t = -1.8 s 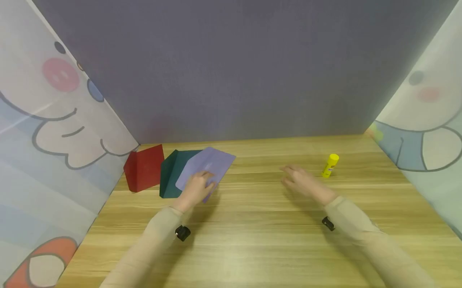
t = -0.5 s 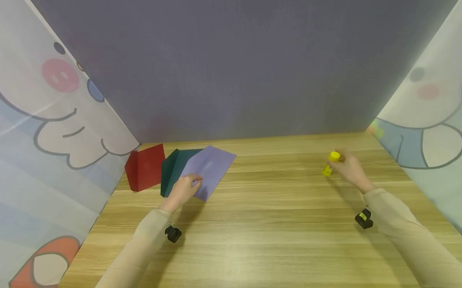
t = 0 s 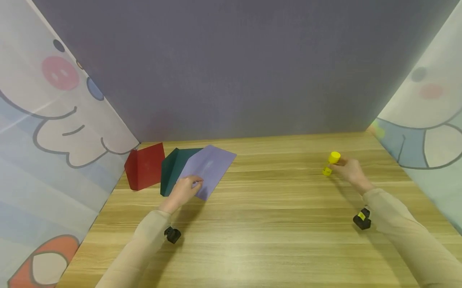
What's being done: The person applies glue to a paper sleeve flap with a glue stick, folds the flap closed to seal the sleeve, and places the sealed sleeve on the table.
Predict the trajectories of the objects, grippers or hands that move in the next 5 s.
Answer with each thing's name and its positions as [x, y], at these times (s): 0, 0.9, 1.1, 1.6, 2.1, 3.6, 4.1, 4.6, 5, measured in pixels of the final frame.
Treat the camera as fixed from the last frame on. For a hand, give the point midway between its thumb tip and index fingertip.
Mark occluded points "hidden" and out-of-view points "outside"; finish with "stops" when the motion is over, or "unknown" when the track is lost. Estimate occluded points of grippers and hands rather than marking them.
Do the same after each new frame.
yellow glue stick: [330, 167] [328, 166] [323, 169] [305, 172] [291, 180] [272, 190] [279, 189] [288, 185] [292, 180]
yellow glue stick cap: [334, 157] [325, 153] [316, 157] [294, 166] [275, 177] [258, 190] [244, 190] [224, 192] [208, 194]
left hand: [200, 184] [205, 189] [209, 189] [228, 189] [245, 187] [259, 194] [245, 194] [224, 196] [207, 198]
right hand: [335, 164] [332, 162] [326, 166] [307, 174] [288, 183] [271, 194] [281, 192] [288, 189] [291, 184]

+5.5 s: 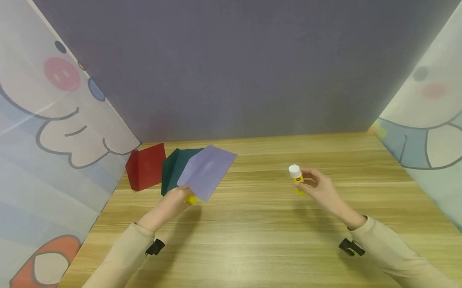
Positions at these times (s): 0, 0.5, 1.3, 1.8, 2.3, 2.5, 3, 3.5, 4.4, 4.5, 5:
yellow glue stick: [297, 179] [300, 179] [299, 181] [298, 182] [296, 182] [295, 182] [284, 184] [276, 183] [270, 181] stops
yellow glue stick cap: [191, 200] [180, 205] [177, 210] stops
left hand: [189, 204] [178, 211] [174, 214] [175, 217] [185, 207] [193, 205] [224, 196] [249, 194] [261, 197] stops
right hand: [298, 179] [300, 177] [299, 181] [298, 182] [298, 181] [297, 182] [286, 184] [279, 182] [272, 177] stops

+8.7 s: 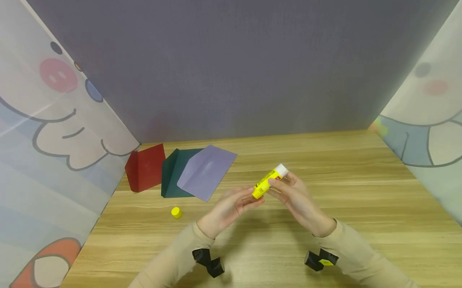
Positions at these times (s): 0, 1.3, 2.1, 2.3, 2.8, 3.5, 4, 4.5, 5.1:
left hand: [258, 193] [258, 197] [260, 201] [261, 206] [261, 208] [253, 197] [255, 200] stops
right hand: [272, 177] [271, 178] [270, 183] [269, 186] [267, 189] [269, 185] stops

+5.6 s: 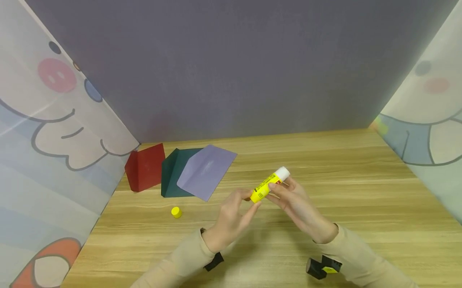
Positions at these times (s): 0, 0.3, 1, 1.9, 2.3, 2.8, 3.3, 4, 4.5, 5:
yellow glue stick: [270, 185] [271, 184] [274, 185] [287, 187] [294, 185] [299, 186] [300, 186] [302, 185] [305, 184] [307, 184]
purple paper envelope: [207, 170] [207, 170] [207, 170] [207, 170] [207, 170] [207, 172] [207, 172] [211, 165] [232, 164] [259, 178]
left hand: [257, 202] [257, 202] [258, 203] [192, 177] [178, 180] [175, 180] [177, 182] [180, 170] [198, 160] [226, 163]
right hand: [270, 182] [272, 181] [275, 182] [288, 186] [295, 185] [301, 184] [302, 184] [305, 183] [308, 180] [308, 181]

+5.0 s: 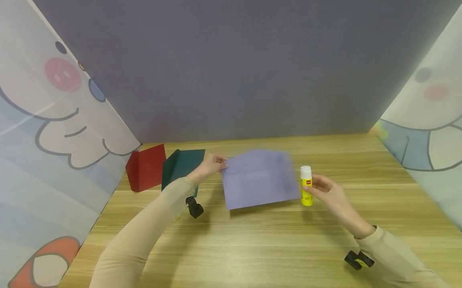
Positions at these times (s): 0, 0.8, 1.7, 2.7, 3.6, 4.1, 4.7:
yellow glue stick: [307, 186] [304, 185] [300, 175] [278, 180] [260, 184] [257, 185] [270, 185]
purple paper envelope: [260, 179] [268, 191] [267, 197] stops
left hand: [227, 164] [238, 176] [241, 180] [248, 202] stops
right hand: [308, 183] [303, 182] [300, 178] [277, 183] [258, 188] [255, 192] [268, 190]

